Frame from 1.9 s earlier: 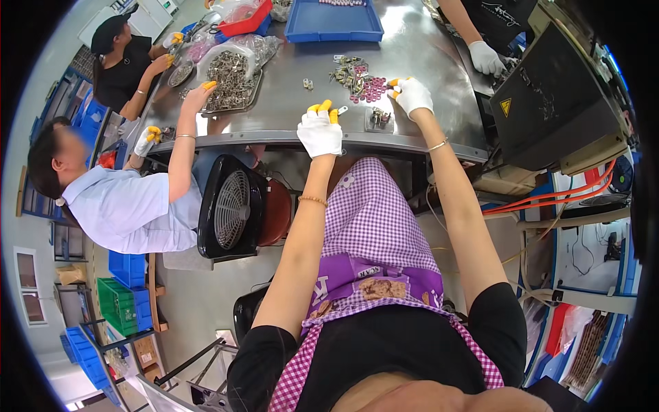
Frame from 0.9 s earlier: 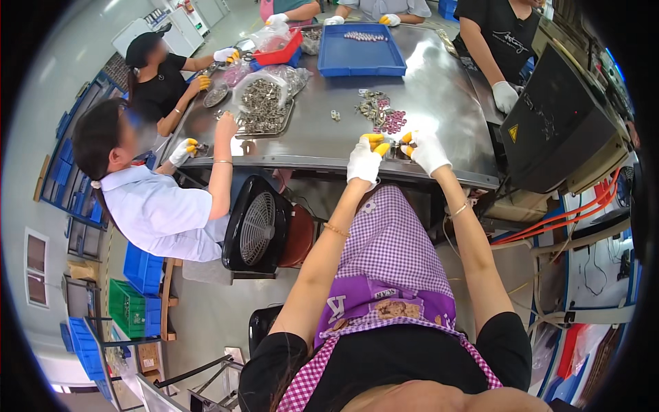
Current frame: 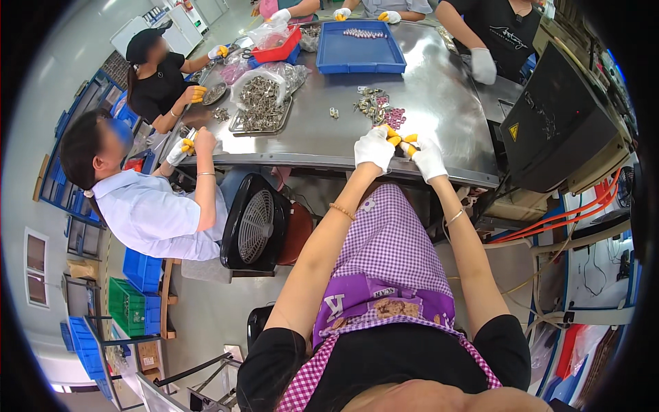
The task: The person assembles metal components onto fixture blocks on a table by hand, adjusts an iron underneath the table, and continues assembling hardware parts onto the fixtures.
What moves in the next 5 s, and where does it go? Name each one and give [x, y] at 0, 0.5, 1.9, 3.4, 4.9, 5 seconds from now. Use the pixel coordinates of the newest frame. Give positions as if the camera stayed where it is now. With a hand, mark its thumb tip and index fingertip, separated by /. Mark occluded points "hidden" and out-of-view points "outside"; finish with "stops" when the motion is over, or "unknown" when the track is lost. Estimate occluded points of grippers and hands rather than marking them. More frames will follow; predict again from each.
metal fixture block: [402, 148] [420, 150] hidden hidden hidden hidden
metal fixture block: hidden hidden hidden hidden [360, 143] [379, 145]
left hand: [394, 141]/[389, 140] [387, 137]/[377, 127] [480, 320]/[488, 306] [365, 218]/[362, 216] [334, 136]/[337, 131] [347, 137]/[348, 132]
right hand: [402, 152]/[405, 142] [425, 158]/[426, 143] [452, 121]/[460, 108] [431, 221]/[432, 219] [443, 189]/[445, 184] [436, 172]/[439, 169]

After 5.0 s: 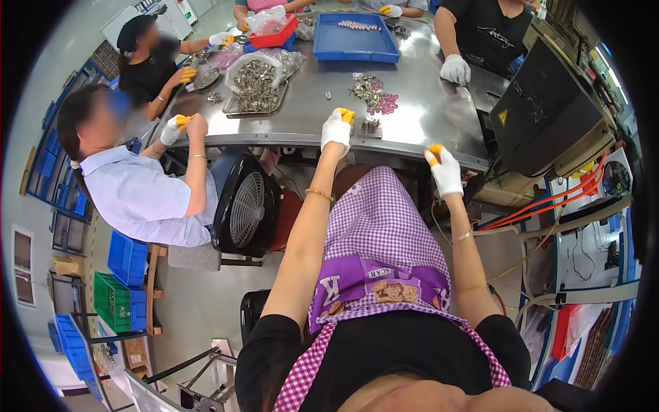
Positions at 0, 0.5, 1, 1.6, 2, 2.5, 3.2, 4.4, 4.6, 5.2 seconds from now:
metal fixture block: [371, 128] [382, 133] [385, 133] [420, 128] [451, 108] [459, 104] hidden hidden hidden hidden
metal fixture block: hidden hidden hidden hidden [324, 129] [387, 137] [386, 135] [396, 131] [432, 122] [450, 118]
left hand: [340, 119]/[341, 115] [357, 129]/[354, 123] [379, 120]/[375, 120] [289, 100]/[272, 102] [317, 105]/[316, 109] [328, 110]/[323, 106] [347, 127]/[345, 120] [379, 118]/[371, 111] [362, 103]/[353, 94] [354, 93]/[359, 89]
right hand: [427, 154]/[430, 151] [390, 126]/[392, 121] [386, 131]/[386, 122] [421, 135]/[427, 123] [448, 113]/[457, 108] [448, 111]/[458, 103] [395, 127]/[398, 120] [403, 139]/[405, 124] [429, 128]/[434, 118] [449, 119]/[458, 111]

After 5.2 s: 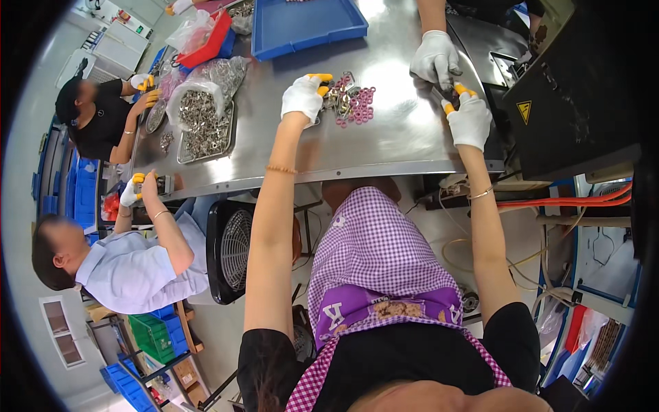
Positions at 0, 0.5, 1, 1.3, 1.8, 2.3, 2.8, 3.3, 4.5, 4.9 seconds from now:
metal fixture block: hidden [224, 171] [247, 162] [258, 158] [263, 159] [340, 145] [365, 138] [368, 143] [392, 135] [448, 85]
bunch of flat metal tabs: [329, 97] [294, 122] stops
left hand: [320, 91]/[325, 83] [274, 114]/[266, 95] [225, 150]/[221, 146] [240, 151]/[236, 146] [242, 153]/[238, 147] [303, 149]/[294, 136] [305, 133]/[297, 128] [299, 129]/[294, 128] [307, 139]/[299, 135] [302, 130]/[296, 123]
right hand: [449, 103]/[460, 90] [441, 80]/[450, 70] [359, 68]/[357, 65] [286, 84]/[289, 79] [335, 96]/[331, 90] [382, 95]/[378, 86] [390, 116]/[397, 110] [374, 142]/[373, 135] [396, 148]/[400, 128] [449, 92]/[458, 81]

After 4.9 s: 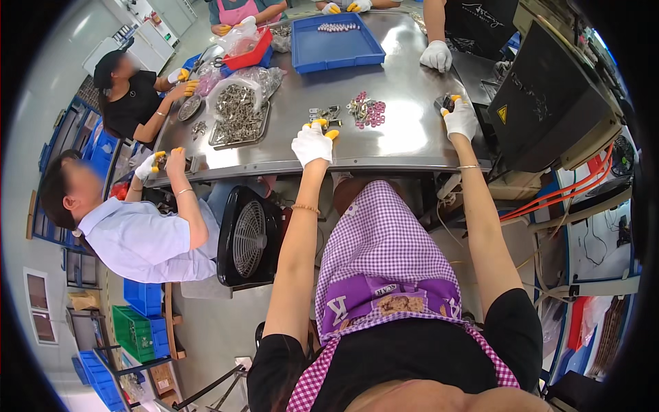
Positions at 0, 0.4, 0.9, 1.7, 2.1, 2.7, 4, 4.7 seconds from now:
metal fixture block: [445, 105] [445, 105] [445, 103] [452, 89] hidden hidden hidden hidden
metal fixture block: hidden hidden [283, 147] [362, 142] [376, 142] [401, 141] [394, 145] [449, 115]
left hand: [324, 133]/[319, 127] [321, 127]/[317, 125] [359, 140]/[361, 132] [335, 139]/[336, 129] [376, 138]/[398, 111] [262, 240]/[241, 212] [385, 138]/[380, 138] [242, 130]/[228, 132]
right hand: [446, 110]/[453, 102] [446, 112]/[455, 104] [446, 110]/[453, 103] [442, 103]/[452, 90] [396, 108]/[394, 106] [398, 107]/[398, 104] [400, 151]/[399, 140] [447, 121]/[454, 111]

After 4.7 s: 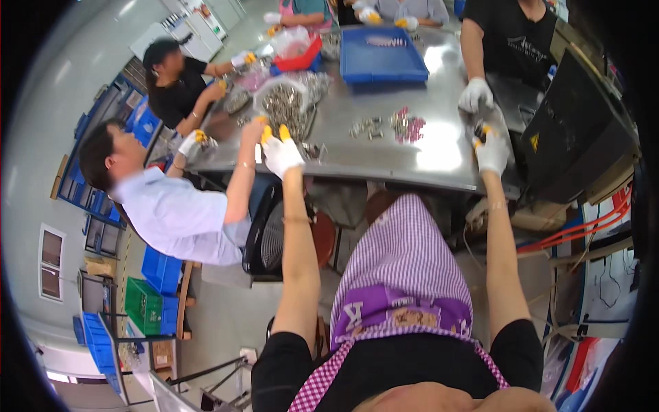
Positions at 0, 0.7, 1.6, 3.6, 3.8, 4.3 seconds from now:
metal fixture block: [481, 135] [484, 122] hidden hidden hidden hidden
metal fixture block: [312, 153] [312, 153] [312, 153] [423, 157] stops
left hand: [282, 129]/[268, 130] [368, 141]/[363, 139] [364, 138]/[361, 133] [413, 147]/[407, 146] [412, 148]/[406, 146] [415, 143]/[411, 140]
right hand: [478, 141]/[486, 131] [480, 129]/[489, 120] [426, 134]/[426, 128] [425, 158]/[425, 149] [425, 161]/[426, 152] [426, 166]/[427, 148]

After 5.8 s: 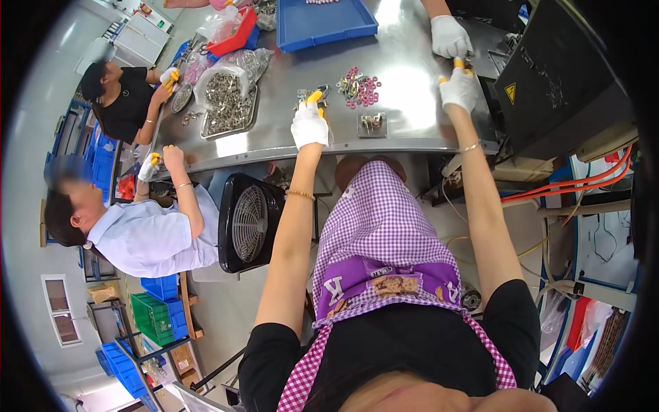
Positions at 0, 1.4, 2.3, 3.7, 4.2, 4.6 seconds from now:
metal fixture block: hidden hidden hidden [278, 135] [316, 129] [373, 123]
left hand: [320, 108]/[313, 103] [346, 113]/[344, 105] [364, 122]/[355, 112] [228, 133]/[222, 134] [295, 119]/[287, 118] [323, 129]/[316, 119]
right hand: [444, 76]/[453, 65] [379, 125]/[379, 116] [385, 135]/[383, 119] [390, 106]/[388, 95] [418, 109]/[422, 107] [390, 109]/[395, 103]

